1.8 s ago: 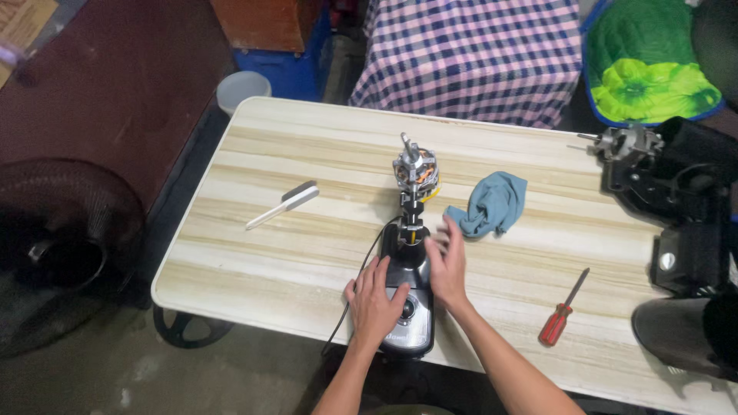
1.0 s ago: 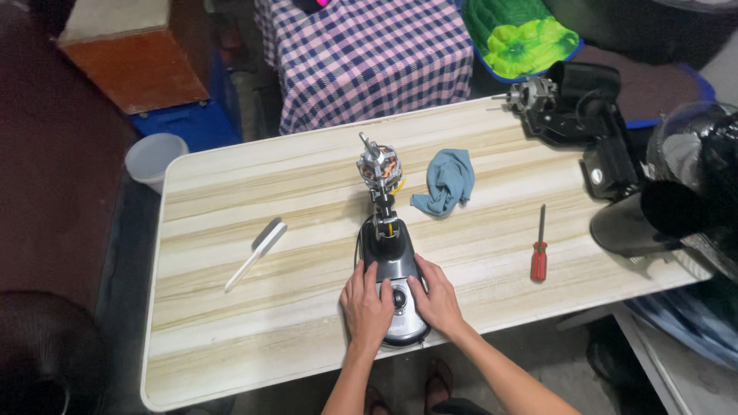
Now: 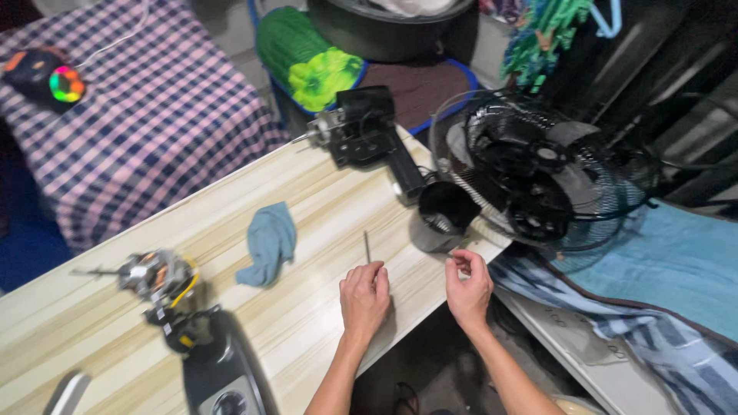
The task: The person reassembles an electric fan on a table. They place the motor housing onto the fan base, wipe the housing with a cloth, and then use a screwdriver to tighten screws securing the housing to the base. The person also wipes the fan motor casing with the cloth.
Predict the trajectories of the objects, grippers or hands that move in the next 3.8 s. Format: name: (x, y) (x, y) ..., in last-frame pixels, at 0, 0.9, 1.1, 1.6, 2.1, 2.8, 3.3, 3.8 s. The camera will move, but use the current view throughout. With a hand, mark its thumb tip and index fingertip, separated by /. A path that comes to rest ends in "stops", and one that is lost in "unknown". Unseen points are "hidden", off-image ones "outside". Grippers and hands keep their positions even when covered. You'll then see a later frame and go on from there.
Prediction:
black cylindrical motor housing: (443, 216) (443, 216) (443, 216) (443, 216) (445, 210) (353, 259) outside outside
black perforated motor cover plate with handle: hidden (527, 219) (523, 213) (443, 162) (340, 242) (323, 247) stops
left hand: (383, 271)/(382, 265) (421, 203)/(412, 198) (414, 203)/(408, 199) (390, 191)/(380, 183) (314, 260)/(307, 258) (299, 281)/(312, 279) outside outside
right hand: (449, 259)/(457, 253) (520, 189)/(526, 177) (515, 190)/(515, 180) (483, 180)/(477, 173) (435, 234)/(455, 181) (359, 305)/(357, 215) outside/(144, 352) (134, 394)/(115, 375)

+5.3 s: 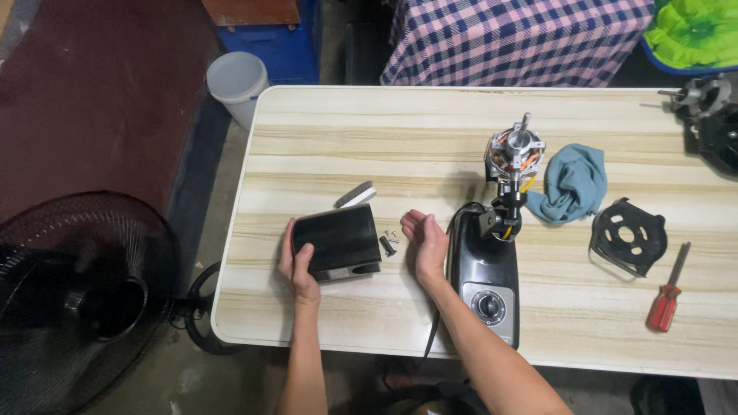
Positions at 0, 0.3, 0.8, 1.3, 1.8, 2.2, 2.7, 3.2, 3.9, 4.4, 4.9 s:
fan base with exposed motor: (490, 244) (490, 244) (490, 244) (490, 244) (490, 244) (477, 261) (481, 263) (487, 267) (486, 266) (480, 272) (483, 266)
black cylindrical motor housing: (337, 242) (346, 241) (314, 259) (285, 273) (285, 257) (374, 255) (403, 243) (400, 235) (396, 235) (393, 233) (396, 202)
black perforated motor cover plate with handle: (628, 236) (628, 236) (628, 236) (628, 236) (628, 236) (628, 236) (628, 236) (628, 236) (628, 236) (628, 236) (614, 245)
left hand: (306, 247)/(294, 220) (332, 248)/(299, 217) (267, 273)/(281, 252) (249, 287)/(237, 254) (245, 277)/(236, 242) (310, 253)/(338, 238) (345, 248)/(354, 248) (350, 250)/(364, 251) (348, 249)/(363, 247) (349, 241)/(358, 228) (378, 214)/(348, 214)
right hand: (435, 217)/(413, 214) (418, 223)/(409, 218) (378, 254)/(372, 226) (348, 252)/(343, 233) (420, 225)/(438, 203) (480, 216)/(512, 200) (474, 219)/(507, 206) (481, 225)/(507, 209) (478, 219)/(508, 208) (475, 223)/(506, 210) (562, 257)/(590, 240)

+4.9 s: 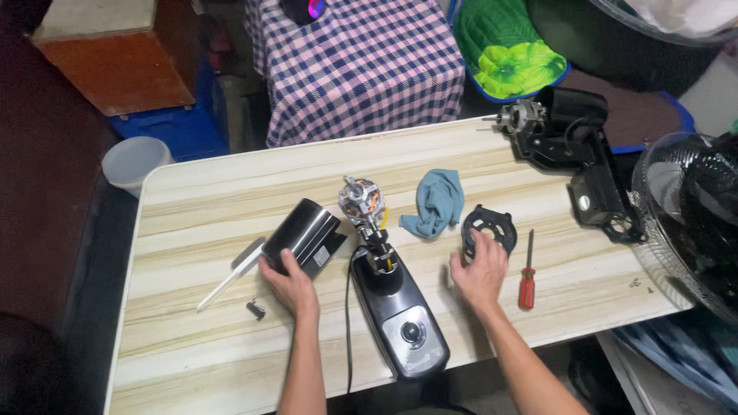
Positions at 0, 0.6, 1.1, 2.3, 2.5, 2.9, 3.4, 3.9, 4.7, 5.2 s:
black cylindrical motor housing: (304, 237) (333, 240) (311, 244) stops
black perforated motor cover plate with handle: (489, 233) (476, 213) (401, 257) (361, 195) (362, 193) (366, 190) stops
left hand: (286, 253)/(261, 259) (333, 245)/(317, 236) (382, 257)/(375, 239) (342, 199)/(345, 205) (343, 197)/(342, 198) (289, 229)/(291, 227) (272, 304)/(254, 307) (241, 310)/(240, 306) (246, 307)/(245, 306) (277, 286)/(285, 288)
right hand: (454, 253)/(470, 233) (506, 199)/(495, 197) (420, 198)/(401, 199) (378, 183)/(380, 178) (379, 183)/(381, 182) (385, 176)/(396, 169) (289, 285)/(290, 281) (271, 301)/(275, 294) (281, 297)/(282, 287) (285, 286)/(286, 283)

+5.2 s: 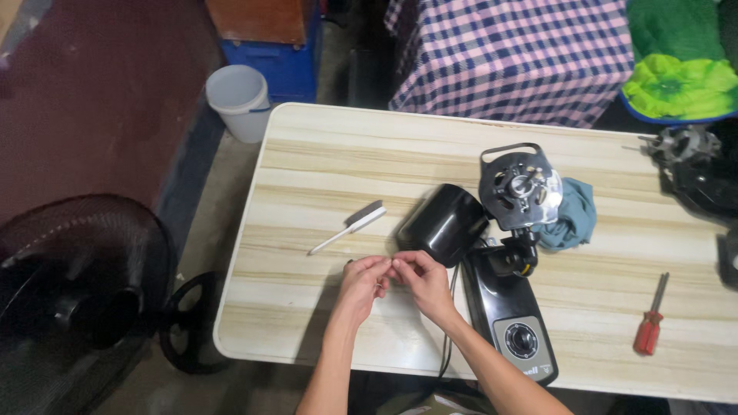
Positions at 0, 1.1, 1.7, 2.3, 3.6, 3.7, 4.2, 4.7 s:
black cylindrical motor housing: (443, 225) (443, 225) (443, 225) (439, 252) (338, 167) stops
red-handled screwdriver: (653, 316) (633, 320) (564, 289) (483, 291) (383, 240) (384, 249) (393, 272) (396, 277)
left hand: (388, 260)/(393, 264) (586, 308)/(578, 310) (562, 327)/(556, 286) (439, 289)/(447, 238) (379, 253)/(379, 245) (381, 261)/(380, 253) (392, 283)/(387, 277) (401, 293)/(394, 281)
right hand: (397, 263)/(395, 260) (624, 318)/(635, 334) (554, 292)/(551, 290) (482, 289)/(483, 286) (429, 255)/(422, 243) (430, 251)/(426, 241) (431, 249)/(429, 241) (423, 263)/(416, 250)

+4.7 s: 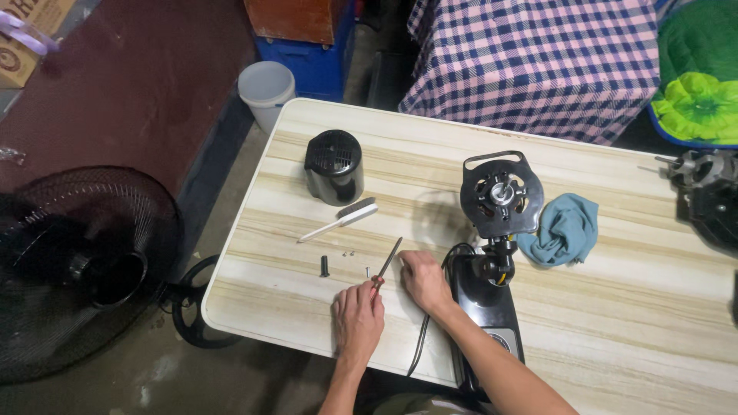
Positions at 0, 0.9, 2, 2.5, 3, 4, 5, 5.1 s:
black perforated motor cover plate with handle: (502, 195) (495, 188) (616, 315) (593, 276) (596, 286) (624, 295) (600, 296) (601, 295)
blue cloth: (563, 231) (563, 231) (578, 242) (622, 293) (598, 329) (607, 334) (598, 356) (594, 352)
left hand: (379, 296)/(373, 283) (463, 213)/(450, 189) (586, 268)/(576, 252) (631, 344)/(648, 314) (601, 356)/(596, 334) (632, 287)/(608, 263) (593, 301)/(572, 274) (579, 297)/(560, 276)
right hand: (407, 269)/(402, 256) (508, 229)/(543, 208) (663, 302)/(634, 280) (642, 296)/(607, 284) (638, 295)/(603, 288) (635, 296)/(600, 288) (633, 291)/(610, 289) (637, 294)/(605, 293)

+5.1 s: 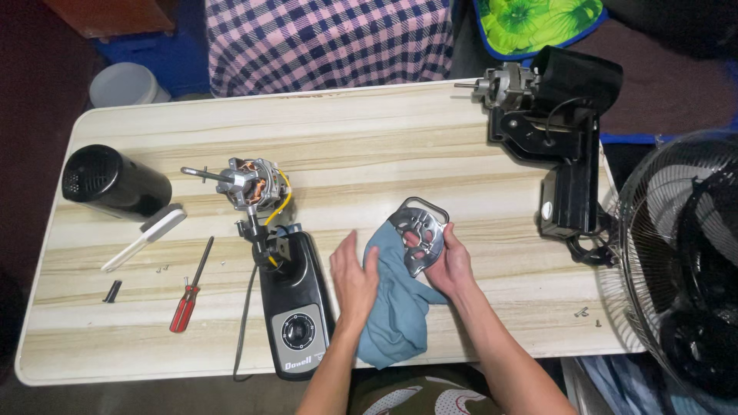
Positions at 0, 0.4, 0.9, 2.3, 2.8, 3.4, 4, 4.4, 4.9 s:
black perforated motor cover plate with handle: (417, 237) (413, 234) (416, 221) (410, 235) (419, 236) (407, 244) (408, 220) (419, 224) (421, 221)
blue cloth: (394, 300) (379, 302) (400, 230) (359, 245) (381, 228) (382, 254) (403, 237) (399, 230) (400, 248)
left hand: (373, 252)/(356, 236) (354, 308)/(352, 301) (427, 232)/(418, 218) (390, 228)/(378, 211) (418, 233)/(420, 211) (384, 204)/(379, 197) (416, 231)/(415, 212) (415, 233)/(416, 205) (408, 260)/(414, 246)
right hand: (451, 226)/(423, 234) (455, 223)/(427, 229) (445, 220)/(421, 220) (443, 219)/(418, 221) (436, 218)/(417, 216) (429, 216)/(422, 216) (441, 205)/(407, 202) (442, 199)/(404, 188) (452, 193)/(414, 183)

